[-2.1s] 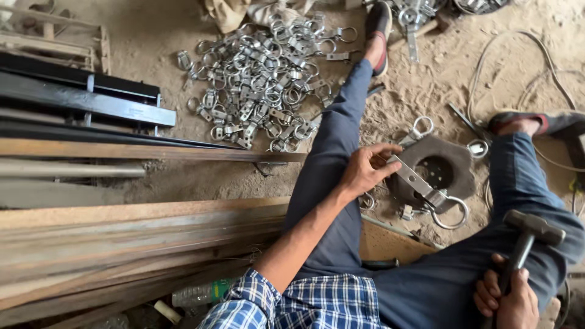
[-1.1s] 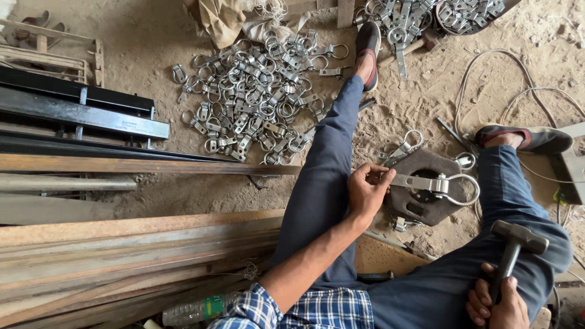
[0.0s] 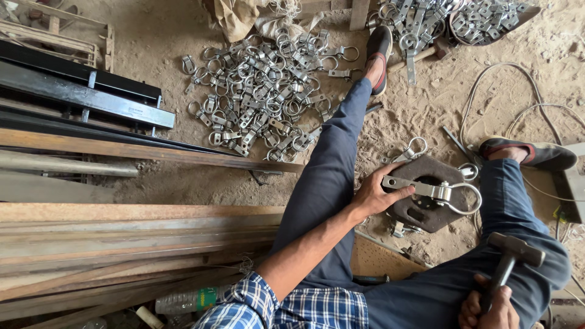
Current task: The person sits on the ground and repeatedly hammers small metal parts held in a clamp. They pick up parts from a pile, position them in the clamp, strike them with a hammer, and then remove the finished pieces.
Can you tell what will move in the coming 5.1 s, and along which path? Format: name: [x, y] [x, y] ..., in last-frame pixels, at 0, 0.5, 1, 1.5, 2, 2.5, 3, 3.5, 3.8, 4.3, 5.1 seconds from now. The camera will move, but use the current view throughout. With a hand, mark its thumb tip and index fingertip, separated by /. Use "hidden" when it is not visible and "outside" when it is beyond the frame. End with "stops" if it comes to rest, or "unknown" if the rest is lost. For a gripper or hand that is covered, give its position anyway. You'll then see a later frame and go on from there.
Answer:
small sledge hammer: [506, 265] [488, 245] [456, 225] [465, 227] [506, 250] [504, 244] [478, 225] [489, 228] [476, 224] [476, 228] [474, 229]
left hand: [413, 193]/[406, 164] [410, 189]/[407, 165] [409, 188]/[407, 166] [408, 185]/[405, 165] [411, 181]/[404, 158] [405, 182]/[401, 165] [404, 183]/[405, 168] [405, 184]/[402, 166] [403, 182]/[403, 166] [396, 188]/[370, 165] [367, 276]/[364, 281]
right hand: [507, 287]/[478, 277] [472, 272]/[468, 266] [444, 254]/[446, 248] [453, 254]/[443, 257] [486, 264]/[471, 260] [506, 253]/[484, 250] [483, 238]/[460, 237] [493, 240]/[469, 239] [473, 241]/[456, 244] [481, 236]/[459, 236] [480, 235]/[460, 237]

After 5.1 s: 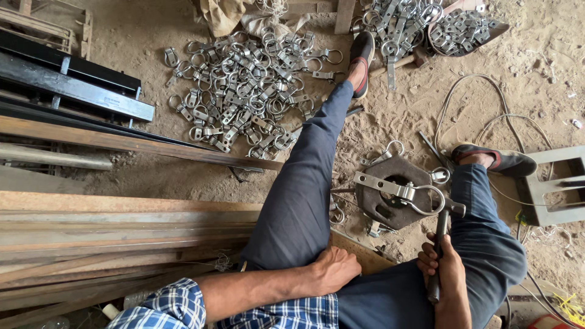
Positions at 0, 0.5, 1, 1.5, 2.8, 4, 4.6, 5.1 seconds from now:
small sledge hammer: [441, 229] [437, 229] [445, 229] [442, 231] [429, 230] [428, 227] [432, 217] [429, 218]
steel chisel punch: hidden hidden [369, 237] [351, 185] [319, 162] [324, 161] [351, 154] [346, 158]
left hand: [340, 273]/[337, 278] [338, 273]/[340, 273] [370, 249]/[368, 237] [358, 194]/[362, 181] [316, 160]/[316, 149] [335, 167]/[331, 150] [358, 158]/[360, 161] [362, 176]/[357, 158]
right hand: [447, 235]/[428, 236] [443, 236]/[426, 237] [449, 236]/[430, 236] [447, 236]/[428, 237] [429, 235]/[417, 237] [428, 228]/[416, 230] stops

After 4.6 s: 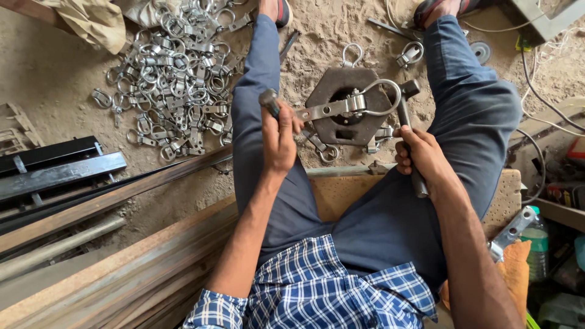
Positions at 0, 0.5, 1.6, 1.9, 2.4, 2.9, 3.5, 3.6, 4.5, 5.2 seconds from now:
small sledge hammer: [405, 121] [406, 122] [404, 120] [404, 119] [403, 122] [418, 126] [412, 133] [410, 134] [414, 129] [420, 149]
steel chisel punch: [277, 108] [281, 113] [280, 111] [287, 113] [281, 102] [291, 96] [299, 97] [299, 99] [299, 102] [315, 105]
left hand: [286, 108]/[291, 109] [306, 122]/[291, 107] [305, 115]/[285, 120] [307, 117]/[300, 105] [292, 108]/[293, 104] [307, 107]/[303, 92] [310, 106]/[306, 96] [311, 107]/[307, 98] [313, 106]/[307, 97] [329, 112]/[325, 101]
right hand: [404, 127]/[393, 136] [408, 130]/[396, 138] [404, 127]/[394, 135] [403, 126]/[393, 134] [402, 126]/[392, 136] [420, 127]/[408, 134] [413, 132]/[402, 140] [412, 131]/[401, 141] [427, 125]/[403, 135] [411, 180]/[404, 187]

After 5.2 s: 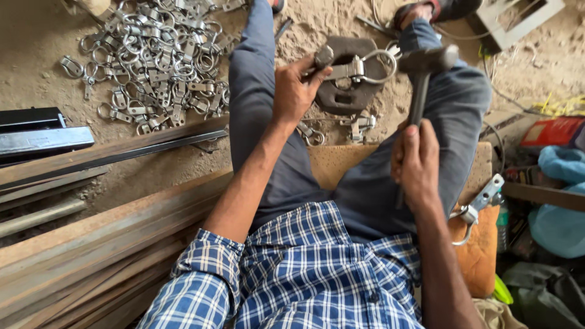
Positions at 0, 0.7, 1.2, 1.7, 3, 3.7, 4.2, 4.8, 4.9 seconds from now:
small sledge hammer: [419, 96] [527, 170] [433, 129] [458, 135] [455, 126] [452, 124] [450, 127] stops
steel chisel punch: [317, 63] [311, 70] [301, 70] [297, 66] [299, 63] [299, 65] stops
left hand: [331, 69]/[326, 60] [320, 76]/[314, 58] [313, 73]/[310, 59] [312, 67]/[308, 58] [315, 66]/[309, 55] stops
right hand: [412, 126]/[403, 137] [449, 142]/[447, 134] [434, 157]/[414, 167] [461, 156]/[438, 165] [461, 144]/[438, 156] stops

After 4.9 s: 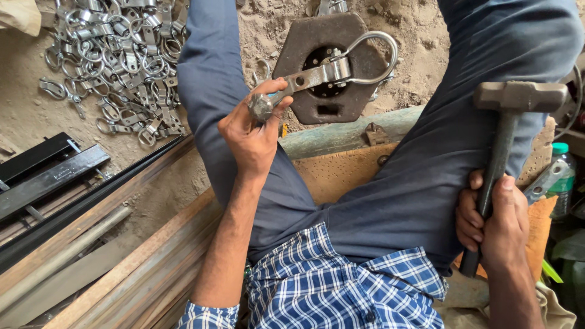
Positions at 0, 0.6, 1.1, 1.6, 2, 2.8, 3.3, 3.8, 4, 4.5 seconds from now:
small sledge hammer: [502, 146] [494, 157] [430, 170] [500, 163] [337, 129] [498, 157] [499, 156] [467, 161] [421, 159] [340, 118]
steel chisel punch: [268, 102] [267, 106] [286, 96] [298, 106] [287, 111] [258, 102] [265, 106] [280, 99] [291, 94] [289, 86]
left hand: [290, 99]/[278, 85] [289, 102]/[279, 86] [297, 104]/[284, 79] [300, 115]/[291, 90] [302, 119]/[293, 93] [274, 103]/[266, 87] [285, 102]/[274, 87] [290, 101]/[280, 78] [297, 107]/[284, 78] [304, 101]/[293, 77]
right hand: [512, 176]/[472, 185] [497, 191]/[464, 196] [432, 213]/[411, 212] [438, 237]/[434, 222] [360, 192]/[373, 173] [501, 199]/[464, 205] [502, 194]/[464, 202] [457, 203]/[442, 213] [420, 209]/[423, 216] [356, 182]/[366, 158]

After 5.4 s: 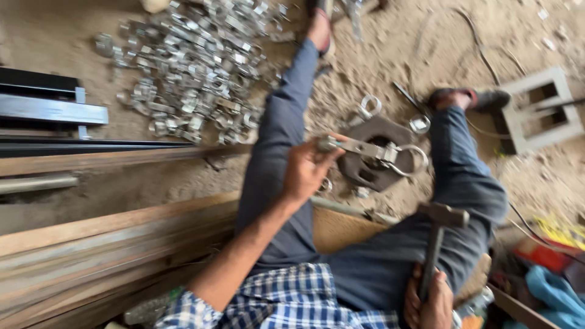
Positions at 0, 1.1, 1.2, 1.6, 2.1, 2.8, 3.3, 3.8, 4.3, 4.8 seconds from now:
small sledge hammer: [436, 239] [437, 239] [437, 240] [429, 242] [421, 232] [429, 233] [433, 232] [412, 227] [386, 187] [435, 235]
steel chisel punch: [329, 144] [350, 145] [354, 146] [362, 148] [375, 162] [334, 139] [345, 142] [356, 151] [359, 155] [369, 146]
left hand: [341, 151]/[343, 143] [360, 149]/[363, 136] [360, 151]/[365, 136] [357, 155]/[366, 135] [371, 167]/[378, 154] [348, 147]/[348, 135] [359, 147]/[358, 137] [359, 155]/[363, 138] [362, 160]/[363, 141] [362, 155]/[362, 139]
right hand: [438, 269]/[417, 267] [449, 267]/[417, 272] [449, 266]/[417, 272] [430, 279]/[416, 275] [423, 249]/[413, 245] [433, 264]/[413, 267] [437, 260]/[414, 266] [411, 260]/[407, 268] [393, 226]/[392, 222] [438, 277]/[435, 269]

